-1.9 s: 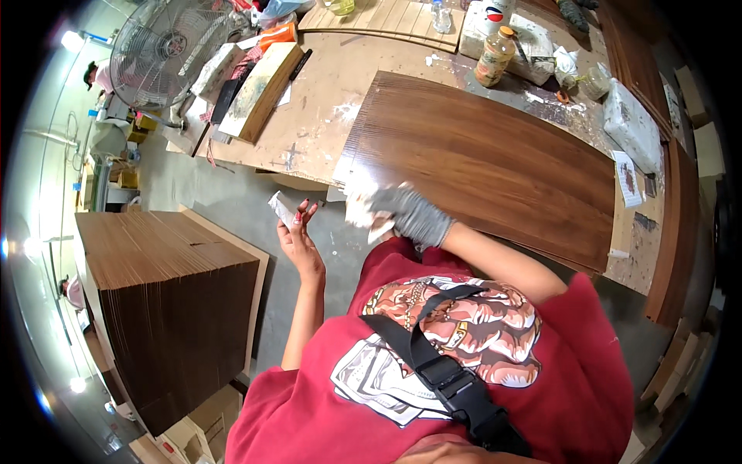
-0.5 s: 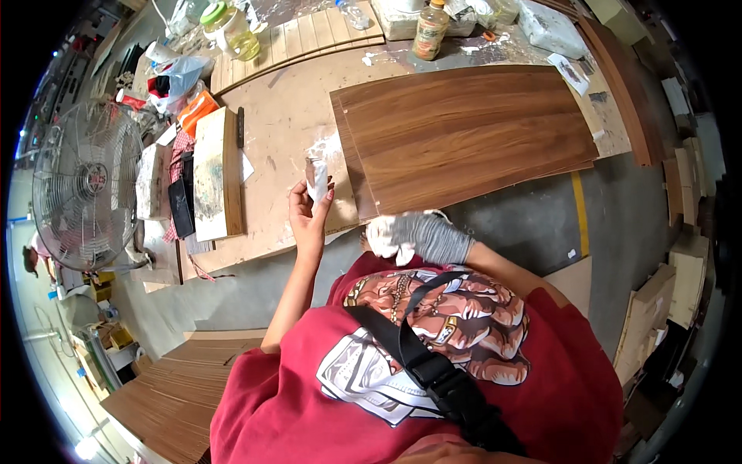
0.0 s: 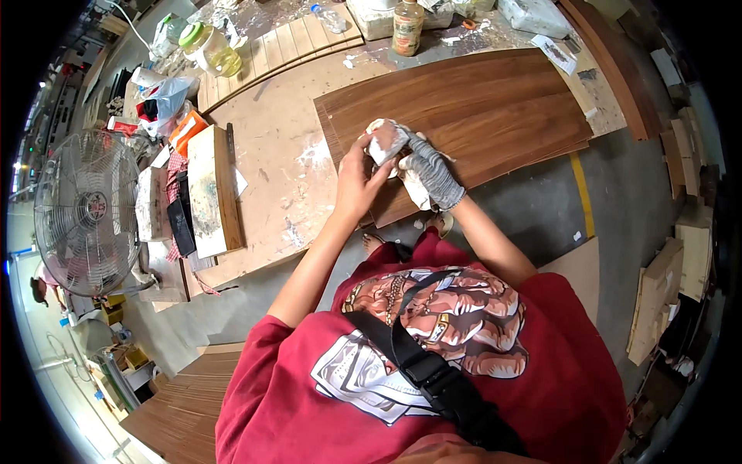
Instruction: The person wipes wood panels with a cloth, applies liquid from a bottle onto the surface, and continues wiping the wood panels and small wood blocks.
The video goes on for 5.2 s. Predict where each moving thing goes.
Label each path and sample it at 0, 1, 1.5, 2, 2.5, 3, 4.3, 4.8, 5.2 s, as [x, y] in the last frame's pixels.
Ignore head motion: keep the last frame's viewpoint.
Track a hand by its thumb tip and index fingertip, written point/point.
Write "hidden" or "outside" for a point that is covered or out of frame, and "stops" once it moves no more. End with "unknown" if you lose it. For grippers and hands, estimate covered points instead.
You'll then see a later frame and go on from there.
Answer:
white wiping cloth: [405, 169] [374, 207] [370, 203] [361, 206] [430, 151] [568, 182] [527, 140] [505, 152] [519, 165]
small white and brown sanding block: [387, 140] [587, 125] [592, 128] [597, 152] [607, 187] [606, 238] [605, 231] [607, 224] [610, 223]
left hand: [391, 163]/[372, 137] [380, 238]/[391, 213] [369, 241]/[386, 215] [358, 239]/[376, 214] [435, 163]/[440, 136] [554, 199]/[576, 199] [515, 149]/[531, 132] [491, 171]/[506, 162] [503, 180]/[522, 170]
right hand: [400, 161]/[393, 130] [589, 120]/[585, 120] [596, 121]/[590, 121] [600, 146]/[595, 145] [612, 190]/[611, 183] [610, 239]/[609, 235] [609, 232]/[613, 227] [610, 228]/[613, 221] [614, 226]/[615, 219]

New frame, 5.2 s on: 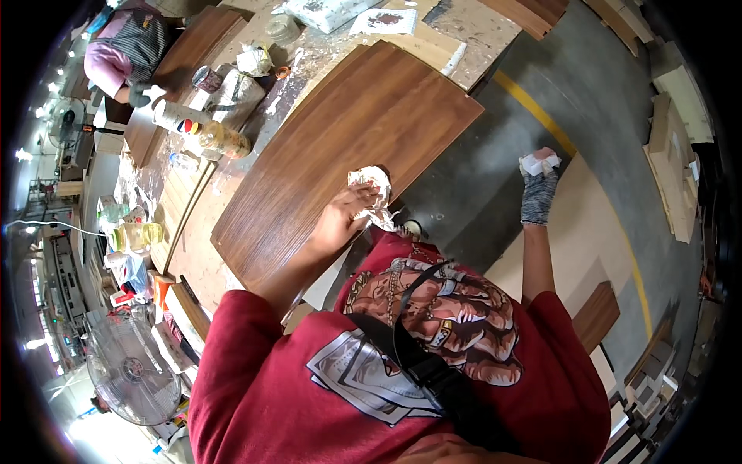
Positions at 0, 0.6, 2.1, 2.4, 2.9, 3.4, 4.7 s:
white wiping cloth: [372, 194] [392, 162] [309, 197] [336, 256] [257, 269] [255, 251] [257, 247]
small white and brown sanding block: [539, 161] [539, 166] [500, 169] [460, 180] [319, 295] [295, 316] [352, 261]
left hand: [365, 219]/[376, 198] [374, 175]/[378, 164] [310, 216]/[305, 193] [343, 284]/[335, 258] [256, 281]/[252, 269] [258, 254]/[251, 242] [262, 255]/[253, 241]
right hand: [545, 164]/[546, 152] [544, 168]/[553, 156] [502, 174]/[499, 156] [462, 184]/[455, 174] [321, 311]/[323, 286] [298, 327]/[294, 307] [348, 270]/[352, 259]

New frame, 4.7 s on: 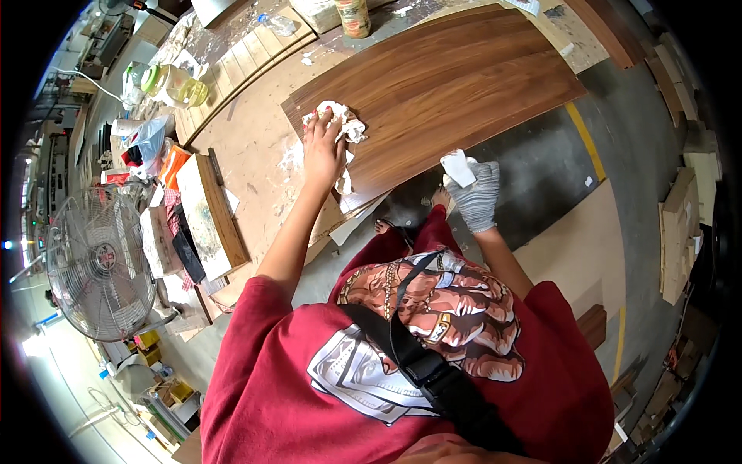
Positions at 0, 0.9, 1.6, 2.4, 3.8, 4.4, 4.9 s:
white wiping cloth: [341, 128] [334, 132] [388, 118] stops
small white and brown sanding block: [458, 168] [504, 142] [484, 153] [566, 113] [500, 146] [541, 125] [586, 104]
left hand: [343, 138]/[340, 119] [332, 141]/[332, 125] [385, 128]/[388, 104] [379, 131]/[380, 113] stops
right hand: [448, 178]/[461, 165] [495, 151]/[505, 138] [479, 164]/[491, 149] [559, 115]/[573, 114] [492, 158]/[509, 141] [532, 130]/[547, 123] [578, 105]/[587, 104]

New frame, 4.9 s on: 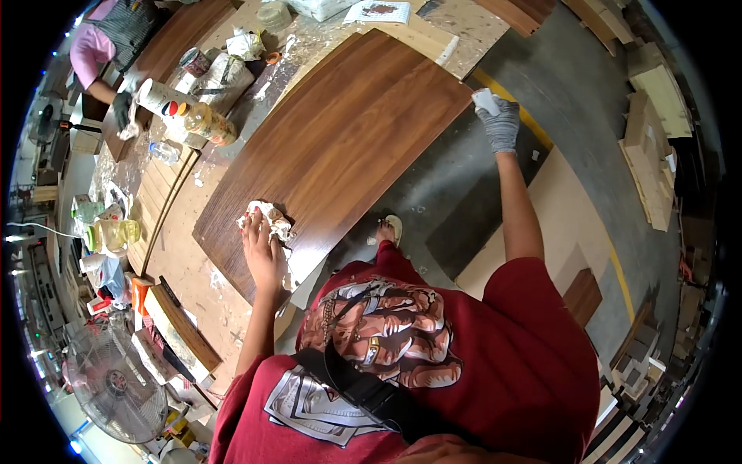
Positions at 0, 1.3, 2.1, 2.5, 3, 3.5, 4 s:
white wiping cloth: [271, 224] [283, 215] [353, 211] [375, 188] [470, 103] [469, 91] [300, 254]
small white and brown sanding block: [486, 102] [222, 235] [228, 225] [236, 229] [236, 230] [234, 230] [230, 228]
left hand: [272, 238]/[266, 217] [234, 244]/[223, 231] [242, 234]/[229, 224] [251, 238]/[227, 230] [251, 240]/[226, 234] [250, 239]/[227, 233] [245, 236]/[223, 229]
right hand: [477, 106]/[487, 100] [280, 232]/[261, 210] [354, 232]/[340, 205] [374, 206]/[372, 179] [463, 95]/[470, 85] [457, 84]/[458, 70] [298, 273]/[282, 253]

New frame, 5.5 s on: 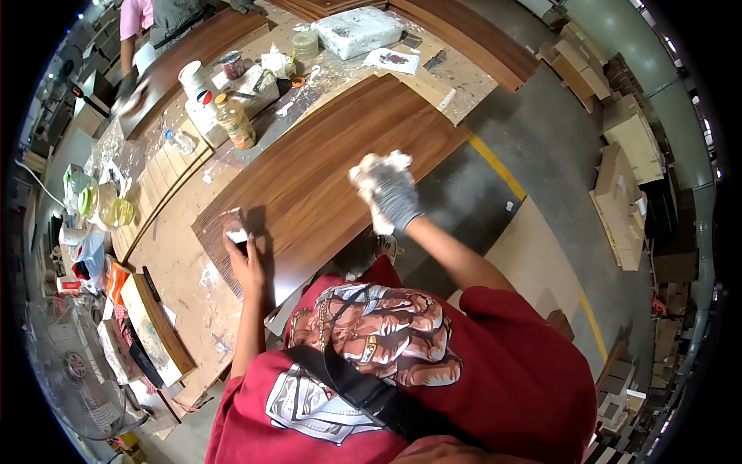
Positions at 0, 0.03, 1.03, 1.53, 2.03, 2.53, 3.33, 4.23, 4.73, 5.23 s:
white wiping cloth: [378, 183] [393, 172] [355, 154] [378, 109] [374, 104] [354, 120] [351, 125] stops
small white and brown sanding block: [234, 226] [233, 227] [233, 233] [264, 205] [383, 110] [393, 83] [390, 91] [422, 118] [462, 154] [469, 153]
left hand: [249, 236]/[224, 229] [249, 237]/[224, 230] [245, 245]/[219, 237] [279, 219]/[253, 212] [395, 126]/[370, 105] [368, 133]/[357, 120] [365, 135]/[351, 123] [361, 136]/[349, 126] stops
right hand: [365, 192]/[360, 179] [380, 175]/[377, 166] [343, 157]/[340, 153] [360, 112]/[357, 98] [392, 114]/[381, 110] [397, 87]/[385, 78] [398, 96]/[384, 85] [430, 124]/[419, 109] [466, 152]/[460, 146] [477, 157]/[466, 143]

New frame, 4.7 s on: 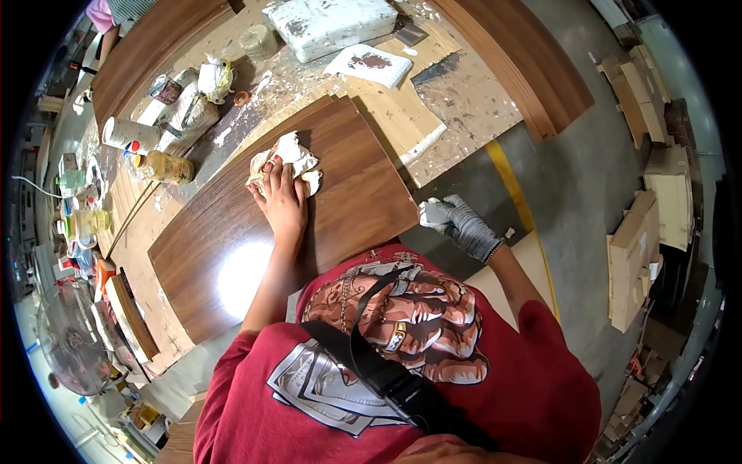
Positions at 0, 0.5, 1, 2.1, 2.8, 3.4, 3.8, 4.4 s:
white wiping cloth: [289, 164] [288, 164] [308, 181] [356, 115] [414, 207] [438, 218] [432, 228] [446, 215]
small white and brown sanding block: [431, 213] [441, 214] [374, 58] [373, 65] stops
left hand: [297, 181]/[286, 165] [296, 182]/[286, 166] [317, 202]/[307, 182] [299, 203]/[284, 180] stops
right hand: [433, 218]/[432, 202] [446, 226]/[440, 202] [383, 61]/[381, 43] [350, 109]/[343, 93] [415, 211]/[408, 190] [439, 212]/[435, 202] [432, 207]/[433, 199] [446, 201]/[436, 196]

